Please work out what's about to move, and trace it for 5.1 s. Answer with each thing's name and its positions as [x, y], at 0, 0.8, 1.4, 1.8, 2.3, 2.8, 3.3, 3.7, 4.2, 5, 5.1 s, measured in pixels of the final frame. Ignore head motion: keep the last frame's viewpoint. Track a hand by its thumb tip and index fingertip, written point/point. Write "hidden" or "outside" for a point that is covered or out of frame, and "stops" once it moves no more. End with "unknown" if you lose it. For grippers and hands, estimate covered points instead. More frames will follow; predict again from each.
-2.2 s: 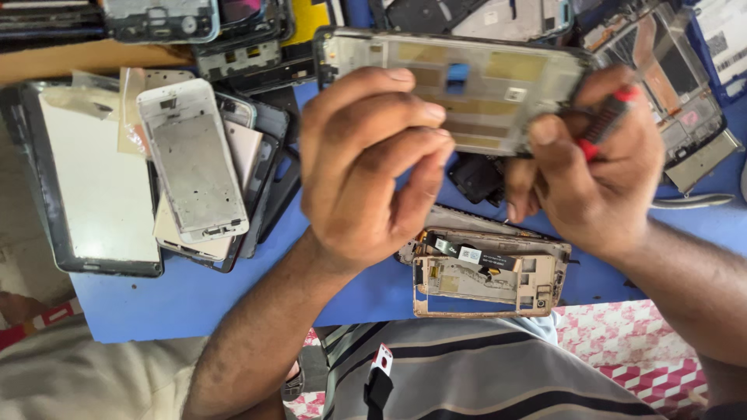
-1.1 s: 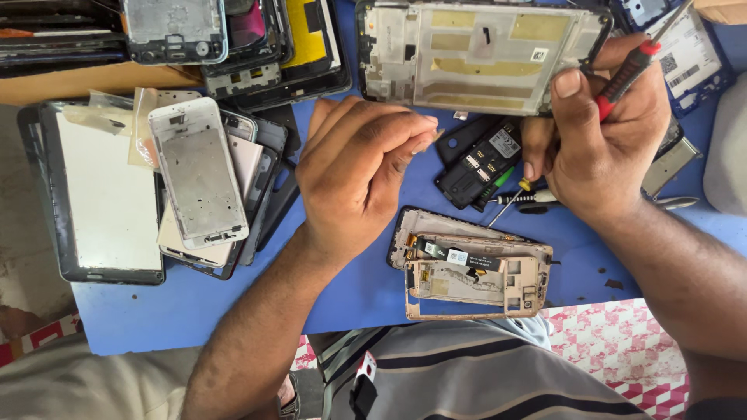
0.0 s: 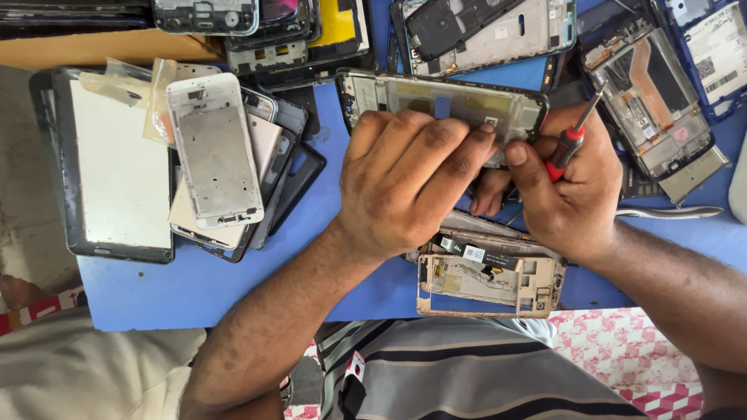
black-edged silver phone midframe: [441, 110] [441, 108] [471, 81] [463, 73] [455, 83] [453, 86] [470, 107] [465, 105] [523, 65] [467, 112] [461, 116]
red and black screwdriver: [570, 141] [579, 156] [594, 148] [573, 154] [564, 166] [558, 163] [562, 146] [566, 152] [640, 104] [571, 191] [560, 195]
left hand: [476, 154]/[488, 122] [489, 146]/[483, 135] [497, 136]/[484, 122] [514, 149]/[494, 113] [507, 150]/[484, 128] [494, 141]/[479, 127] [504, 147]/[496, 132] [500, 139]/[495, 127] [474, 118]/[463, 109] [507, 147]/[475, 136] [480, 148]/[476, 141]
right hand: [519, 145]/[531, 128] [521, 157]/[537, 157] [544, 151]/[552, 119] [516, 152]/[537, 126] [511, 157]/[535, 133] [499, 170]/[530, 144] [516, 135]/[529, 127] [514, 132]/[541, 133] [582, 92]/[580, 89] [515, 159]/[545, 140] [509, 157]/[537, 138]

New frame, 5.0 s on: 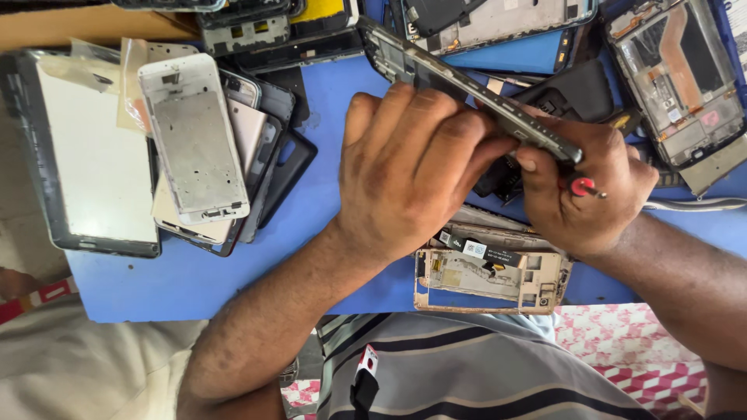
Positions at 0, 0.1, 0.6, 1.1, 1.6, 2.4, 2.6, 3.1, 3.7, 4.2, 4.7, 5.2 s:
black-edged silver phone midframe: [469, 93] [462, 99] [464, 91] [470, 94] [465, 90] [466, 91] [471, 98] [623, 8] [491, 113] [469, 108] [472, 108] [480, 117]
red and black screwdriver: [584, 187] [572, 193] [600, 154] [607, 150] [577, 157] [572, 156] [577, 143] outside [631, 172] [580, 197] [586, 163] [614, 127]
left hand: [514, 138]/[478, 125] [483, 138]/[478, 130] [475, 142]/[483, 114] [472, 141]/[474, 122] [488, 143]/[454, 116] [471, 140]/[460, 126] [479, 136]/[460, 133] [458, 124]/[430, 139] [515, 167]/[466, 137] [493, 150]/[456, 138] [480, 143]/[459, 136] [482, 148]/[459, 147]
right hand: [521, 148]/[557, 127] [515, 147]/[548, 126] [538, 132]/[564, 130] [548, 137]/[571, 126] [528, 140]/[555, 128] [529, 134]/[555, 123] [531, 126]/[561, 114] [700, 26]/[712, 9] [561, 138]/[590, 128] [522, 150]/[553, 131] [527, 129]/[563, 122] [558, 116]/[589, 113]

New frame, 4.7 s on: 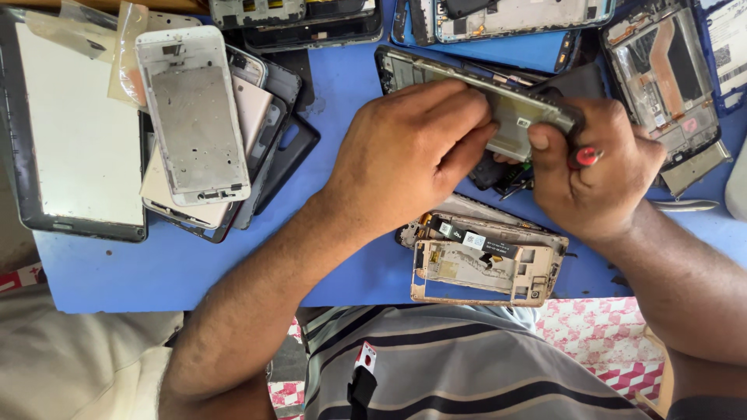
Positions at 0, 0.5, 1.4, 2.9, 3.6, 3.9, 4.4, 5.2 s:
black-edged silver phone midframe: [481, 98] [490, 107] [506, 105] [508, 101] [515, 101] [516, 101] [520, 97] [563, 55]
red and black screwdriver: [586, 156] [614, 122] [658, 97] [658, 83] [673, 77] [673, 76] [688, 80] [733, 79]
small yellowish adhesive strip: hidden hidden hidden [484, 126] [481, 125] [481, 125] [476, 136] [433, 144]
left hand: [491, 131]/[472, 124] [494, 136]/[473, 134] [491, 144]/[463, 150] [479, 144]/[456, 155] [481, 142]/[456, 157] [479, 145]/[458, 157] [476, 144]/[445, 156] [417, 131]/[386, 143]
right hand: [530, 122]/[564, 116] [561, 110]/[590, 108] [589, 91]/[595, 90] [590, 89]/[598, 87] [598, 86]/[601, 86] [595, 88]/[600, 82] [615, 88]/[616, 87] [685, 81]/[656, 56]

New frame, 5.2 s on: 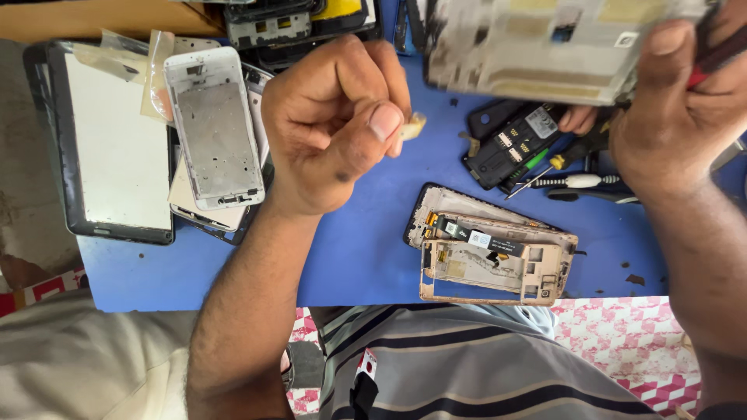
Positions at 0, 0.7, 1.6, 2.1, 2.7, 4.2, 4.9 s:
black-edged silver phone midframe: [551, 42] outside [630, 27] [583, 19] [591, 37] [449, 115] [389, 94]
red and black screwdriver: [721, 54] outside outside outside outside [560, 142] [554, 125]
small yellowish adhesive strip: [412, 126] hidden hidden hidden [432, 150] hidden hidden
left hand: [394, 114]/[371, 127] [457, 136]/[445, 117] [461, 173]/[478, 132] [458, 146]/[440, 126] [434, 96]/[387, 102] [454, 144]/[490, 17] [378, 88]/[436, 27]
right hand: [669, 58]/[646, 36] outside outside/[726, 74] [701, 19]/[651, 18] [739, 49]/[698, 43] [515, 164]/[516, 174] [553, 140]/[571, 119]

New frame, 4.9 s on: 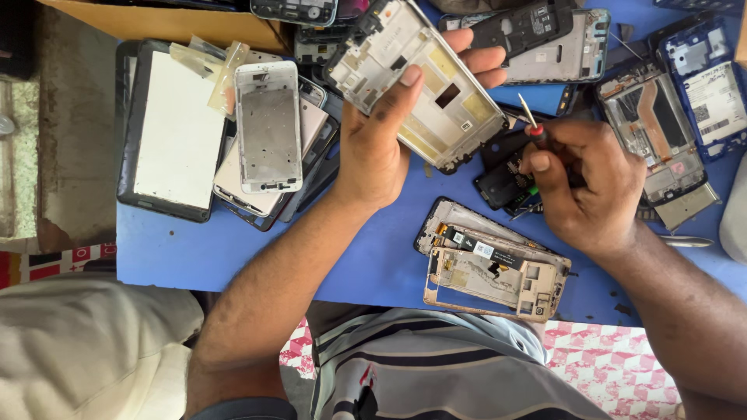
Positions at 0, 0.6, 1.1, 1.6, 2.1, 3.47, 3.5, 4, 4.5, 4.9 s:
black-edged silver phone midframe: [417, 86] [430, 88] [447, 94] [447, 97] [451, 96] [461, 96] [459, 99] [474, 123] [468, 125] [458, 119]
red and black screwdriver: [538, 138] [527, 157] [533, 155] [530, 152] [531, 154] [524, 139] [519, 147] [505, 226] [500, 226] [498, 226]
left hand: [411, 75]/[454, 45] [436, 84]/[472, 56] [450, 99]/[486, 66] [456, 101]/[487, 63] [460, 103]/[488, 66] [454, 96]/[491, 70] [451, 94]/[489, 71] [411, 127]/[509, 110] [412, 134]/[503, 112] [387, 123]/[495, 103]
right hand: [537, 148]/[552, 134] [508, 155]/[514, 130] [517, 150]/[516, 120] [518, 149]/[511, 123] [526, 152]/[513, 127] [524, 150]/[519, 118] [522, 152]/[521, 119] [493, 206]/[476, 156] [499, 207]/[463, 165] [498, 204]/[458, 168]

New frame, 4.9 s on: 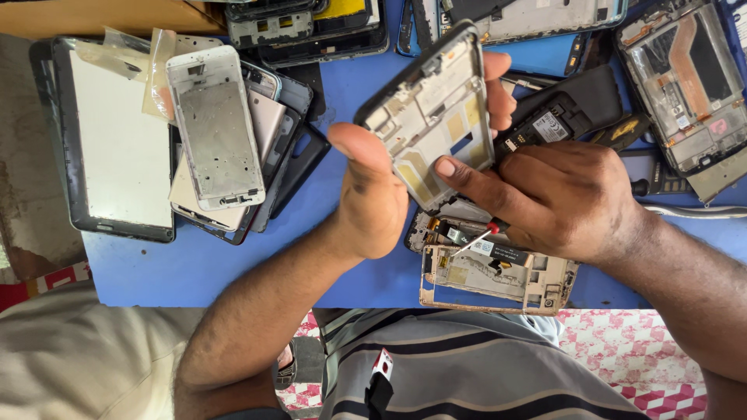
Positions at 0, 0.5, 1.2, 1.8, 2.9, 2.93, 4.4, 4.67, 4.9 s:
black-edged silver phone midframe: [432, 114] [385, 95] [424, 103] [442, 82] [439, 77] [440, 76] [457, 78] stops
red and black screwdriver: [496, 226] [491, 227] [528, 195] [543, 144] [524, 132] [525, 131] [521, 130] stops
left hand: [326, 145]/[486, 78] [244, 106]/[415, 50] [440, 133]/[471, 45] [464, 121]/[493, 44] [465, 113]/[486, 49] [466, 112]/[487, 47] [467, 115]/[495, 57] stops
right hand: [498, 195]/[444, 162] [502, 196]/[444, 167] [488, 161]/[518, 127] [513, 149]/[540, 105] [521, 135]/[511, 100] [520, 134]/[511, 99] [517, 132]/[508, 96] stops

